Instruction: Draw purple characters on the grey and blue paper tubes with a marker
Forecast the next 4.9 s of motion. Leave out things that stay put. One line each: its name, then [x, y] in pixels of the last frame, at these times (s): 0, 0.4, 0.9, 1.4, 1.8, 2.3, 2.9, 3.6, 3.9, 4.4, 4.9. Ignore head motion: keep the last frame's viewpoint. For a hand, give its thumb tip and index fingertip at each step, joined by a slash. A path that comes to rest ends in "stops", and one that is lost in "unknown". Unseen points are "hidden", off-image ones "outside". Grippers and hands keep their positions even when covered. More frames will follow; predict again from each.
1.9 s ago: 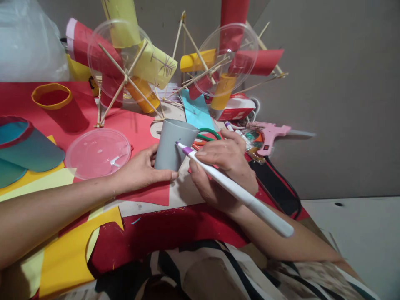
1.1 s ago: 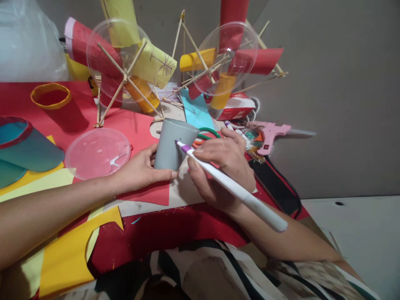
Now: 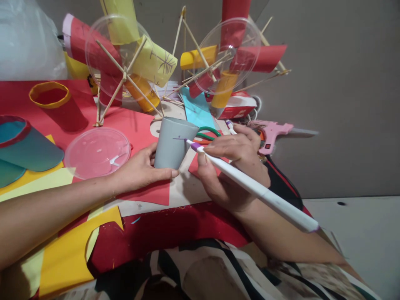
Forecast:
white marker with purple tip: [251, 184] [250, 185] [242, 188] [230, 189] [218, 190] [241, 192] [237, 190] [239, 196] [267, 196] [269, 177] [246, 186]
left hand: [185, 173]/[176, 150] [185, 174]/[175, 151] [185, 177]/[178, 151] [182, 176]/[177, 152] [182, 174]/[177, 154] [184, 174]/[177, 153] [183, 176]/[177, 153] [179, 175]/[176, 155] [181, 174]/[175, 150] [171, 165]/[173, 158] [177, 165]/[176, 145]
right hand: [198, 153]/[199, 157] [196, 155]/[197, 160] [192, 158]/[193, 163] [185, 161]/[187, 164] [179, 163]/[181, 166] [191, 161]/[193, 165] [189, 162]/[190, 166] [186, 170]/[189, 176] [202, 164]/[202, 164] [211, 152]/[215, 149] [196, 161]/[196, 160]

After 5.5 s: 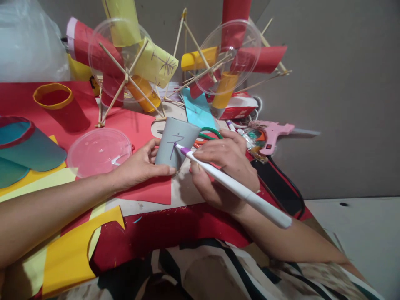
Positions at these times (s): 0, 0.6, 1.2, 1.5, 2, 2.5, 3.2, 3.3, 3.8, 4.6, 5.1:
grey paper tube: [176, 143] [176, 144] [174, 142] [176, 136] [172, 131] [175, 137] [176, 141] stops
white marker with purple tip: [233, 184] [229, 189] [254, 189] [234, 172] [289, 171] [276, 177] [242, 176] [240, 175] [245, 175] [251, 171] [236, 182]
left hand: [181, 173]/[171, 147] [180, 174]/[170, 148] [178, 167]/[171, 146] [172, 161]/[173, 155] [167, 157]/[173, 146] [179, 162]/[173, 147] [184, 167]/[176, 149] [185, 167]/[177, 149] [181, 169]/[175, 150] stops
right hand: [192, 161]/[189, 162] [190, 167]/[186, 168] [198, 165]/[195, 165] [193, 164]/[192, 160] [235, 156]/[235, 147] [212, 156]/[206, 149] [200, 154]/[199, 152] [199, 153]/[195, 152] [201, 154]/[198, 152] [207, 153]/[207, 149] [199, 160]/[194, 158]

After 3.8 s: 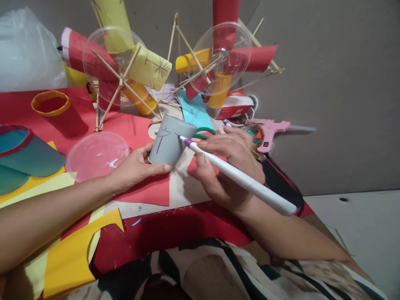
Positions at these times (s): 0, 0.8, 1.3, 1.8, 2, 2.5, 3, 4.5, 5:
white marker with purple tip: [237, 174] [243, 170] [229, 181] [222, 178] [225, 178] [230, 172] [230, 169] [221, 176] [219, 174]
right hand: [195, 155]/[191, 154] [201, 154]/[201, 150] [194, 161]/[188, 159] [189, 158]/[184, 157] [191, 159]/[186, 156] [196, 153]/[191, 152] [196, 152]/[190, 149] [189, 158]/[185, 157] [188, 156]/[185, 156]

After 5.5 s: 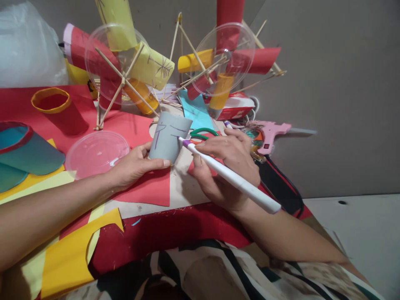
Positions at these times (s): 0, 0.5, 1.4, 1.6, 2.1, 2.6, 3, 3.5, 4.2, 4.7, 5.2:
white marker with purple tip: [229, 174] [231, 171] [219, 176] [218, 176] [227, 171] [230, 174] [229, 168] [224, 176] [226, 171] [232, 179] [220, 179]
right hand: [194, 155]/[194, 155] [195, 154]/[194, 152] [190, 159]/[185, 156] [190, 159]/[185, 155] [194, 153]/[193, 153] [196, 155]/[193, 153] [196, 153]/[192, 150] [192, 160]/[188, 159] [193, 155]/[190, 154] [195, 160]/[190, 158] [190, 159]/[184, 159]

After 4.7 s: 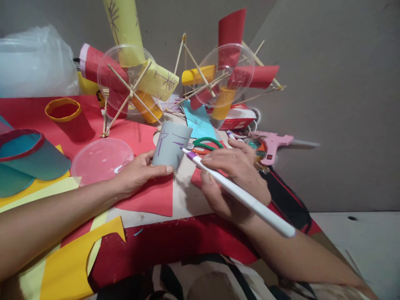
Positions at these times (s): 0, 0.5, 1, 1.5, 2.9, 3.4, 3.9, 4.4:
white marker with purple tip: [238, 192] [226, 190] [220, 189] [221, 194] [226, 187] [232, 182] [233, 179] [235, 185]
right hand: [200, 171]/[196, 169] [195, 169]/[190, 169] [191, 169]/[185, 167] [190, 173]/[185, 172] [195, 167]/[191, 167] [199, 163]/[197, 163] [200, 162]/[196, 161] [198, 167]/[195, 168]

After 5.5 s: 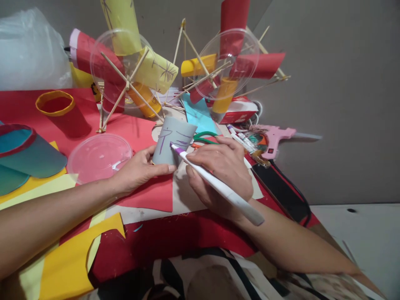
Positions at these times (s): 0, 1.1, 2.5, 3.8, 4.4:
grey paper tube: [173, 142] [173, 141] [171, 139] [171, 138] [169, 136]
white marker with purple tip: [217, 183] [219, 186] [227, 178] [225, 187] [234, 181]
left hand: [181, 173]/[176, 155] [180, 168]/[176, 156] [178, 166]/[175, 156] [178, 163]/[176, 155] [177, 159]/[177, 154]
right hand: [187, 163]/[183, 161] [187, 167]/[180, 164] [196, 161]/[190, 158] [192, 168]/[185, 168] [197, 163]/[192, 164]

